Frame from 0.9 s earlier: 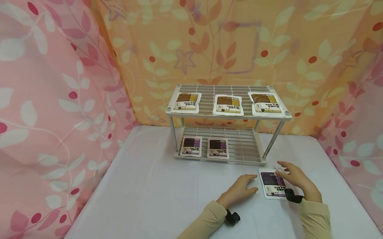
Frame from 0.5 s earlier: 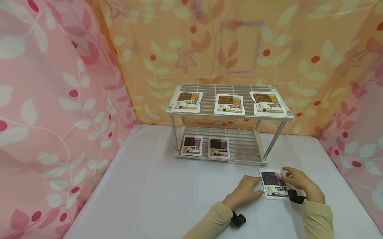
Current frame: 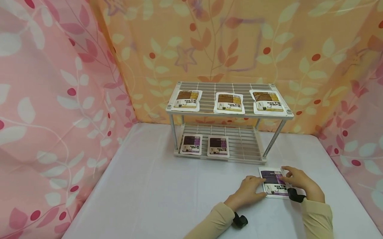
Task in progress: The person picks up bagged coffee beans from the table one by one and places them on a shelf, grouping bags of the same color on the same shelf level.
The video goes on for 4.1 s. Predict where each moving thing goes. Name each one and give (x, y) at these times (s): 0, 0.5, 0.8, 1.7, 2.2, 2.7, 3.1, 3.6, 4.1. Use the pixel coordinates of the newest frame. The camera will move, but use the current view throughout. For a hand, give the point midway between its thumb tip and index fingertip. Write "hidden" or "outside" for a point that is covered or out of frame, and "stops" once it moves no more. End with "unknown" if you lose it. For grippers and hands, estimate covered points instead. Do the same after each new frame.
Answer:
purple and white coffee bag: (275, 183) (271, 181) (268, 178) (254, 169) (251, 164) (247, 158) (247, 154) (247, 151) (246, 149)
left hand: (266, 188) (265, 185) (262, 182) (249, 175) (245, 171) (240, 164) (240, 161) (243, 160) (245, 155)
right hand: (282, 174) (278, 175) (274, 175) (260, 168) (259, 163) (255, 163) (254, 161) (253, 157) (250, 154)

